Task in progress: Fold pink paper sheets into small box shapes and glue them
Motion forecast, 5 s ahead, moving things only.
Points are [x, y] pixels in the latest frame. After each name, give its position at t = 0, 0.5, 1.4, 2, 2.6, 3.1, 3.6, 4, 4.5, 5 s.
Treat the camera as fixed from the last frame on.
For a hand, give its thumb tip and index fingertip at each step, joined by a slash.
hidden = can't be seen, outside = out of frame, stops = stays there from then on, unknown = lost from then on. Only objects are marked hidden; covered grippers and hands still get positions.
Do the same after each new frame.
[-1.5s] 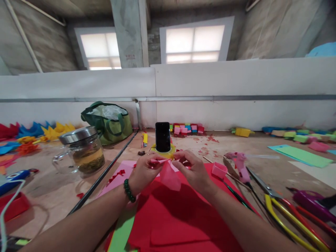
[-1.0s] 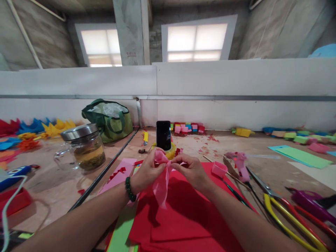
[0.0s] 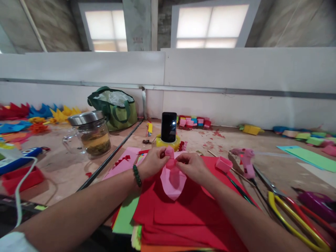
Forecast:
partly folded pink paper sheet: [173, 176] [175, 169] [174, 163] [175, 171] [171, 159] [174, 160] [169, 165] [171, 159] [174, 165] [179, 172]
left hand: [170, 156]/[169, 159] [171, 162]/[175, 158] [169, 153]/[166, 160] [171, 157]/[173, 163] [168, 148]/[173, 148] [167, 152]/[174, 146] [171, 152]/[172, 155] [169, 147]/[170, 151] [167, 153]/[171, 157] [168, 165]/[170, 166]
right hand: [179, 163]/[174, 165] [181, 157]/[181, 160] [180, 154]/[181, 154] [181, 158]/[177, 157] [178, 156]/[180, 147] [186, 155]/[181, 153] [180, 152]/[180, 154] [182, 147]/[183, 150] [178, 157]/[180, 160] [179, 164]/[179, 168]

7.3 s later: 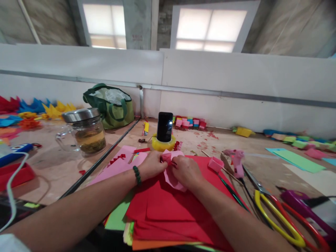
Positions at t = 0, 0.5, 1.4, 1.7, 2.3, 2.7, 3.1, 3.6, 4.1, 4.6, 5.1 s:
partly folded pink paper sheet: [172, 171] [168, 160] [171, 172] [171, 177] [176, 169] [174, 170] [168, 176] [170, 177] [163, 172] [165, 165] [166, 171]
left hand: [165, 164]/[165, 168] [166, 148]/[169, 147] [164, 159]/[165, 160] [163, 163]/[169, 152] [166, 155]/[166, 159] [165, 159]/[161, 162] [167, 164]/[168, 167] [166, 165]/[165, 171] [168, 160]/[166, 164] [173, 156]/[172, 156] [171, 155]/[167, 160]
right hand: [173, 164]/[173, 165] [174, 158]/[173, 152] [174, 161]/[166, 155] [176, 167]/[163, 162] [173, 158]/[175, 162] [172, 160]/[175, 164] [171, 162]/[175, 168] [171, 164]/[175, 168] [178, 145]/[177, 153] [172, 155]/[171, 156] [173, 152]/[174, 156]

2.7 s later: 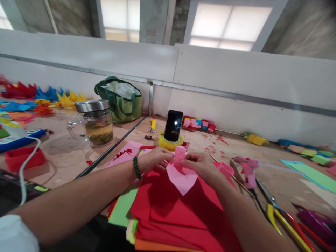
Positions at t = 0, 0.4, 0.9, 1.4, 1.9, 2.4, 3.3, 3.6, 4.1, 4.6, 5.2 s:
partly folded pink paper sheet: [181, 172] [174, 178] [176, 179] [170, 172] [172, 166] [173, 172] [177, 174] [177, 166] [176, 176] stops
left hand: [173, 160]/[168, 162] [174, 165]/[175, 168] [173, 166]/[171, 172] [175, 161]/[173, 165] [182, 158]/[181, 157] [180, 156]/[175, 161] [171, 161]/[169, 164] [170, 161]/[169, 164] [175, 163]/[170, 167] [176, 163]/[171, 164] [176, 161]/[172, 168]
right hand: [180, 161]/[183, 166] [179, 163]/[182, 169] [178, 165]/[182, 169] [188, 147]/[185, 154] [181, 156]/[179, 157] [183, 153]/[183, 157] [182, 165]/[181, 165] [180, 164]/[183, 167] [178, 162]/[183, 166] [176, 163]/[174, 166] [175, 163]/[173, 167]

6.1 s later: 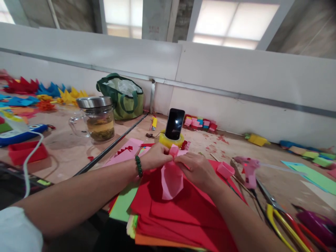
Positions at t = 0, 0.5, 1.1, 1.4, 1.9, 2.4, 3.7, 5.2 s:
left hand: [172, 159]/[166, 161] [173, 160]/[168, 164] [170, 159]/[171, 160] [175, 160]/[175, 159] [180, 153]/[177, 153] [179, 158]/[176, 160] [172, 163]/[170, 166] [174, 159]/[172, 164]
right hand: [177, 162]/[174, 163] [179, 162]/[174, 163] [183, 160]/[184, 156] [177, 158]/[184, 157] [178, 157]/[178, 162] [177, 158]/[179, 160] [174, 161]/[174, 164] [177, 160]/[179, 162]

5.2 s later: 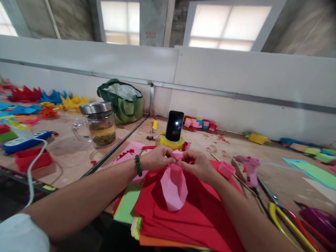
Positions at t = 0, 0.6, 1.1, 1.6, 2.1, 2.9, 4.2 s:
partly folded pink paper sheet: [174, 182] [174, 182] [176, 180] [175, 179] [177, 178] [178, 181] [175, 164]
left hand: [175, 161]/[173, 165] [174, 164]/[173, 166] [172, 162]/[170, 165] [172, 162]/[171, 166] [169, 166]/[168, 170] [172, 168]/[176, 173] [178, 148]/[180, 149]
right hand: [177, 161]/[180, 163] [179, 159]/[181, 162] [181, 156]/[181, 163] [177, 163]/[178, 162] [181, 165]/[181, 167] [178, 167]/[180, 168] [187, 152]/[182, 148]

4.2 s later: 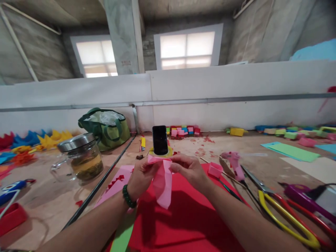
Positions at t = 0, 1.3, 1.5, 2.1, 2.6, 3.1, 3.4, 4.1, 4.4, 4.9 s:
partly folded pink paper sheet: [162, 179] [168, 185] [171, 187] [170, 188] [171, 190] [173, 192] [170, 190] [169, 192] stops
left hand: [162, 162]/[166, 163] [160, 170]/[159, 174] [161, 172]/[163, 176] [163, 177]/[164, 184] [165, 180]/[169, 181] [168, 176]/[168, 178] [163, 179]/[165, 184] [161, 178]/[167, 182] stops
right hand: [169, 165]/[166, 161] [169, 174]/[165, 167] [171, 170]/[168, 169] [171, 172]/[170, 178] [172, 176]/[172, 180] [172, 176]/[173, 181] [170, 177]/[179, 183] [170, 168]/[169, 174] [168, 176]/[168, 177] [170, 173]/[169, 175]

